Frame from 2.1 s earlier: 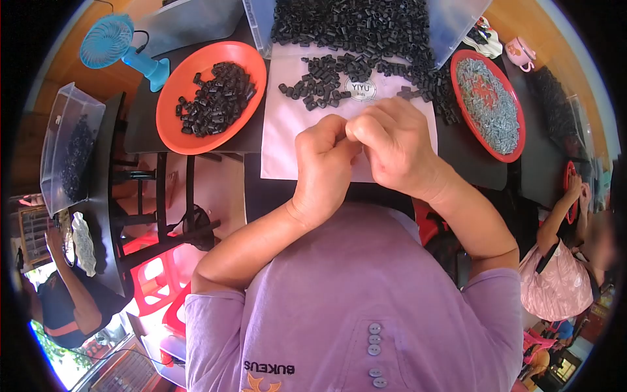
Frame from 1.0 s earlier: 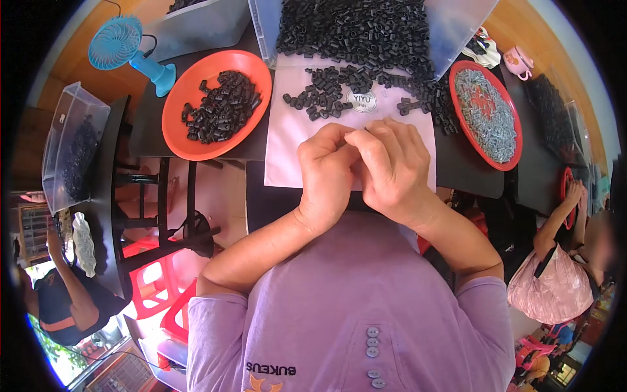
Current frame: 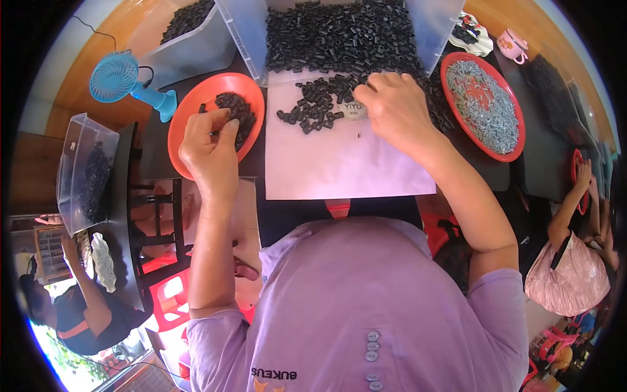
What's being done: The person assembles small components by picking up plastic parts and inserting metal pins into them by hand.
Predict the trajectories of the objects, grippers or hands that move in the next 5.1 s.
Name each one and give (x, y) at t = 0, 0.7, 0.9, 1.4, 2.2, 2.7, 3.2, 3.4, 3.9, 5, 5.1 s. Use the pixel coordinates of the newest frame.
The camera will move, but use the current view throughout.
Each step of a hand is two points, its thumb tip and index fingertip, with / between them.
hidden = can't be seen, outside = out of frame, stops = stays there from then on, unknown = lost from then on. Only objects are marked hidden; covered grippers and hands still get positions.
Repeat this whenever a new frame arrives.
small black plastic part: hidden hidden hidden hidden hidden hidden hidden hidden (330, 138) (353, 143) (348, 146)
small metal pin: hidden (397, 112) (384, 109) (369, 110) (375, 110) (381, 107) (376, 115) (372, 129) (344, 125) hidden hidden
left hand: (231, 122)/(228, 113) (358, 117)/(360, 112) (365, 117)/(365, 113) (362, 123)/(360, 118) (369, 123)/(365, 116) (365, 125)/(363, 117) (265, 157)/(260, 153) (306, 138)/(304, 129) (325, 142)/(324, 138) (347, 144)/(351, 145) (337, 145)/(343, 145)
right hand: (372, 102)/(366, 98) (406, 116)/(405, 108) (390, 113)/(388, 105) (376, 115)/(370, 103) (383, 111)/(384, 100) (384, 108)/(388, 98) (383, 115)/(384, 109) (379, 130)/(379, 124) (352, 127)/(349, 118) (359, 146)/(344, 132) (349, 151)/(334, 137)

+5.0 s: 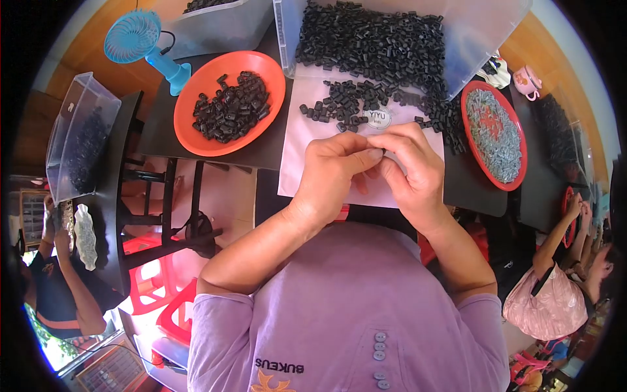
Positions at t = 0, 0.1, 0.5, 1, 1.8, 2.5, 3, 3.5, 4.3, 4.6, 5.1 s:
small black plastic part: (381, 153) (375, 155) (341, 149) (337, 148) (346, 110) (374, 140) (372, 143) (373, 144) (372, 146) (372, 146) hidden
left hand: (375, 153)/(378, 154) (365, 152)/(370, 153) (337, 155)/(340, 152) (331, 152)/(336, 151) (342, 113)/(347, 115) (368, 147)/(369, 142) (367, 149)/(369, 144) (367, 150)/(369, 145) (366, 154)/(368, 151) (367, 153)/(369, 152) (368, 154)/(367, 158)
right hand: (386, 156)/(378, 141) (377, 160)/(368, 144) (343, 115)/(339, 113) (339, 113)/(337, 106) (355, 181)/(350, 176) (390, 134)/(379, 119) (386, 137)/(374, 123) (391, 136)/(376, 130) (376, 150)/(368, 145) (373, 150)/(371, 144) (367, 160)/(370, 153)

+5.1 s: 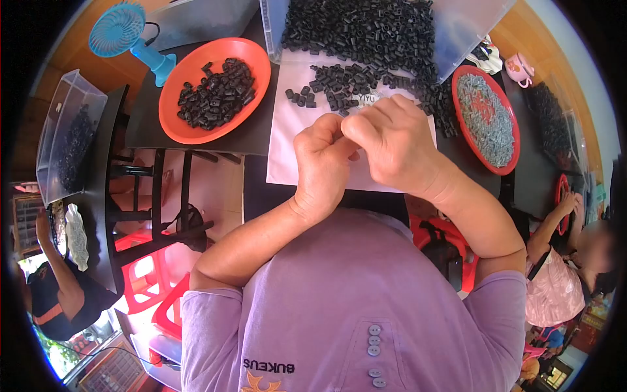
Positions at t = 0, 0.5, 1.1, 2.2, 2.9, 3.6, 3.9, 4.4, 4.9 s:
small black plastic part: hidden hidden hidden hidden hidden (377, 123) (377, 125) (389, 133) (380, 140)
small metal pin: hidden hidden hidden (423, 119) (399, 139) (413, 131) (415, 133) (404, 131) hidden
left hand: (356, 136)/(356, 139) (349, 135)/(353, 138) (353, 137)/(365, 134) (375, 118)/(375, 114) (374, 130)/(369, 126) (367, 127)/(371, 117) (368, 129)/(371, 122) (381, 137)/(382, 132) (378, 141)/(379, 142)
right hand: (355, 141)/(358, 133) (353, 148)/(350, 123) (358, 149)/(359, 124) (431, 120)/(430, 113) (403, 144)/(406, 141) (415, 136)/(419, 131) (418, 139)/(421, 134) (406, 135)/(407, 131) (391, 148)/(395, 138)

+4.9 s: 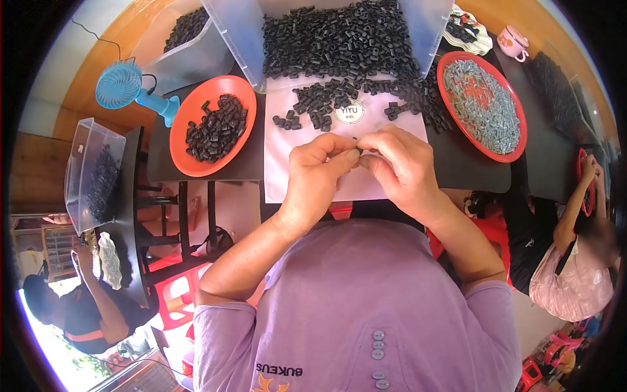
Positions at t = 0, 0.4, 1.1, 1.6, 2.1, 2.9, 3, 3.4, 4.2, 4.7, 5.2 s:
small black plastic part: (358, 150) (332, 153) (331, 163) (332, 163) (330, 166) (321, 154) (319, 150) (335, 141) stops
left hand: (355, 152)/(357, 152) (334, 160)/(335, 156) (329, 172)/(330, 164) (325, 171)/(330, 162) (326, 174)/(329, 165) (318, 162)/(322, 156) (314, 154)/(321, 149) (329, 145)/(332, 139) (336, 147)/(339, 143) stops
right hand: (371, 156)/(369, 146) (367, 109)/(364, 106) (323, 94)/(320, 91) (305, 100)/(303, 100) (310, 111)/(309, 108) (315, 106)/(312, 101) (325, 121)/(328, 116) (341, 136)/(345, 134) (352, 139)/(348, 136) (349, 139)/(338, 129) (354, 135)/(335, 131)

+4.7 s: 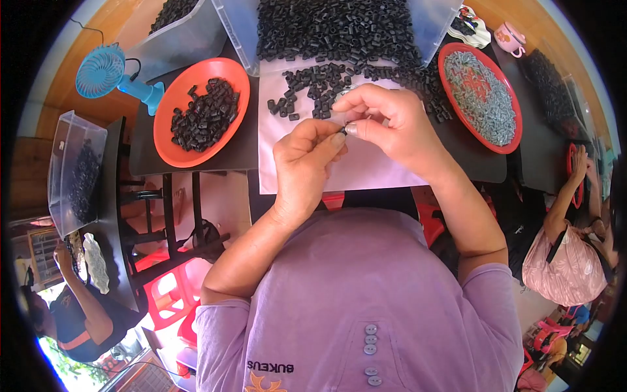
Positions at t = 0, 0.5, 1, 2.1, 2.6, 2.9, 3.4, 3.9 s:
left hand: (339, 135)/(342, 133) (338, 134)/(341, 132) (340, 135)/(343, 131) (328, 142)/(337, 138) (326, 137)/(336, 134) (337, 129)/(343, 135) (336, 132)/(342, 133) (337, 135)/(343, 139)
right hand: (354, 125)/(345, 114) (360, 121)/(342, 116) (360, 123)/(342, 115) (331, 152)/(329, 135) (330, 155)/(328, 133) (334, 140)/(336, 118) (357, 126)/(343, 121) (349, 130)/(338, 127)

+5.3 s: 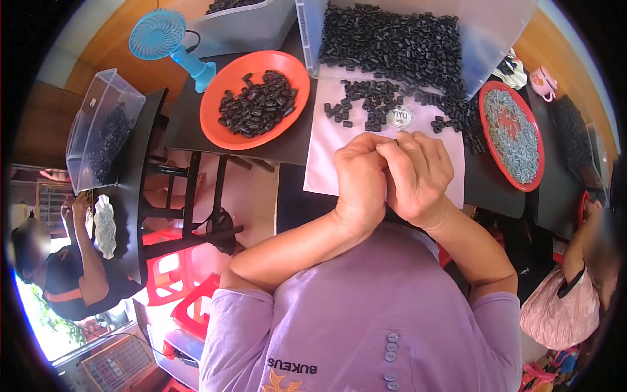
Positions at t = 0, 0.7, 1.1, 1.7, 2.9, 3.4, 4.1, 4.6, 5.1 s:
small black plastic part: hidden hidden hidden hidden hidden (413, 141) (406, 148) (415, 146) (412, 155)
small metal pin: hidden hidden hidden hidden (439, 134) (442, 133) (440, 136) (431, 148) hidden
left hand: (386, 155)/(395, 148) (305, 95)/(306, 85) (405, 114)/(410, 108) (423, 133)/(424, 139) (402, 103)/(407, 98) (401, 142)/(412, 135) (400, 152)/(406, 141) (407, 151)/(410, 146) (408, 154)/(411, 156)
right hand: (386, 163)/(388, 141) (453, 130)/(455, 120) (460, 133)/(460, 124) (435, 144)/(434, 129) (441, 138)/(446, 135) (443, 137)/(446, 133) (442, 140)/(446, 137) (434, 151)/(439, 146) (429, 160)/(431, 153)

